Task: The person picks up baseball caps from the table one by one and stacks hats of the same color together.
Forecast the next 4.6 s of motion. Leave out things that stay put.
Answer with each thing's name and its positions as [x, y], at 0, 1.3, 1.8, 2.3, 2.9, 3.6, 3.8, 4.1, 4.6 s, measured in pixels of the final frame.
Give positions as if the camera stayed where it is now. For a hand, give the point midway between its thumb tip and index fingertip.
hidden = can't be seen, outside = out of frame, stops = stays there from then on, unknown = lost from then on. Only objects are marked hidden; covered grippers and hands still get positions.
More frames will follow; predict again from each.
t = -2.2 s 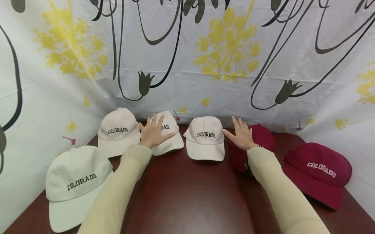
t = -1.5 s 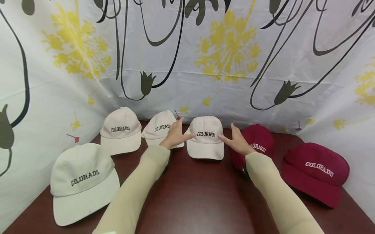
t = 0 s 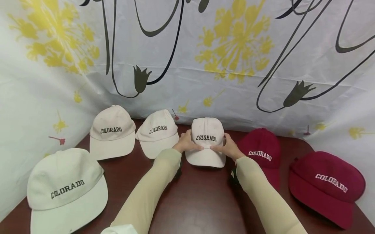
pale pink Colorado cap: [206, 141] [211, 137] [212, 147] [211, 159] [209, 185] [206, 201] stops
left hand: [201, 139] [202, 129] [203, 136] [201, 147] [197, 172] [196, 187] [196, 188] [195, 192] [194, 188]
right hand: [220, 140] [227, 134] [231, 141] [229, 154] [227, 178] [227, 194] [227, 196] [228, 198] [229, 192]

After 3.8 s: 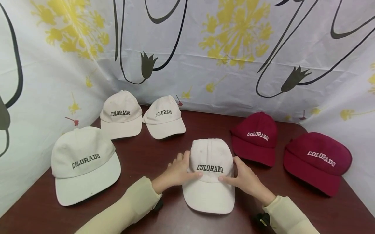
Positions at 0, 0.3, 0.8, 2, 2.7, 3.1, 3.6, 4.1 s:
left hand: [199, 164] [199, 167] [198, 163] [175, 126] [166, 121] [164, 118] [162, 117] [159, 117]
right hand: [228, 171] [228, 172] [229, 167] [212, 127] [195, 121] [186, 118] [176, 120] [173, 118]

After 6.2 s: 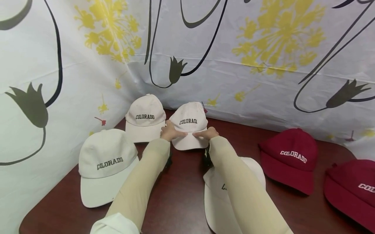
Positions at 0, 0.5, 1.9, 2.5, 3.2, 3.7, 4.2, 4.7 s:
pale pink Colorado cap with creased front: [189, 125] [190, 124] [210, 114] [226, 118] [242, 127] [251, 141] [252, 157] [248, 172]
left hand: [181, 127] [181, 124] [201, 113] [216, 116] [231, 124] [238, 136] [239, 152] [237, 167]
right hand: [204, 132] [205, 128] [230, 117] [247, 122] [264, 133] [275, 148] [276, 165] [274, 181]

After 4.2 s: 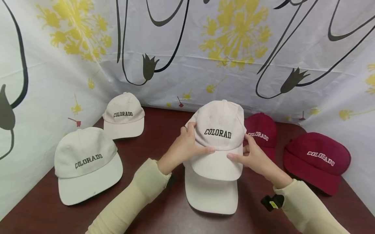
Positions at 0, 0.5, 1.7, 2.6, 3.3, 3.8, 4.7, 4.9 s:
pale pink Colorado cap with creased front: [218, 138] [216, 151] [214, 168] stops
left hand: [208, 136] [207, 148] [205, 165] [203, 169] [198, 162] [191, 145] [164, 131] [158, 131]
right hand: [239, 144] [238, 156] [235, 174] [234, 175] [240, 167] [238, 149] [206, 129] [198, 128]

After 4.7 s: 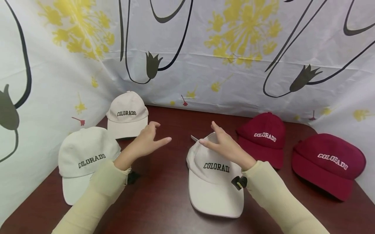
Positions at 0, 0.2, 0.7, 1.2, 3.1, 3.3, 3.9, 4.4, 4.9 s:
off-white Colorado cap: [90, 164] [90, 164] [90, 164] [90, 164] [91, 163] [92, 164] [95, 163] [97, 162] [101, 160]
left hand: [167, 132] [162, 131] [148, 134] [132, 138] [76, 170] [81, 170] [79, 168] [80, 166] [84, 162]
right hand: [210, 130] [202, 129] [183, 131] [169, 137] [122, 157] [119, 159] [116, 160] [119, 154] [124, 151]

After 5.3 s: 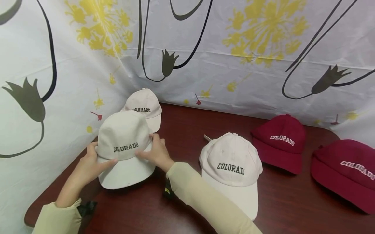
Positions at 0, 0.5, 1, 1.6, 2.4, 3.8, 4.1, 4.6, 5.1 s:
off-white Colorado cap: [125, 151] [135, 146] [148, 139] [159, 132] [180, 124] [224, 131] [231, 137] [237, 148] [236, 158]
left hand: [111, 152] [120, 146] [133, 138] [144, 132] [165, 122] [208, 126] [216, 131] [221, 142] [221, 153]
right hand: [146, 144] [156, 140] [169, 134] [180, 129] [202, 122] [246, 131] [253, 138] [260, 150] [257, 160]

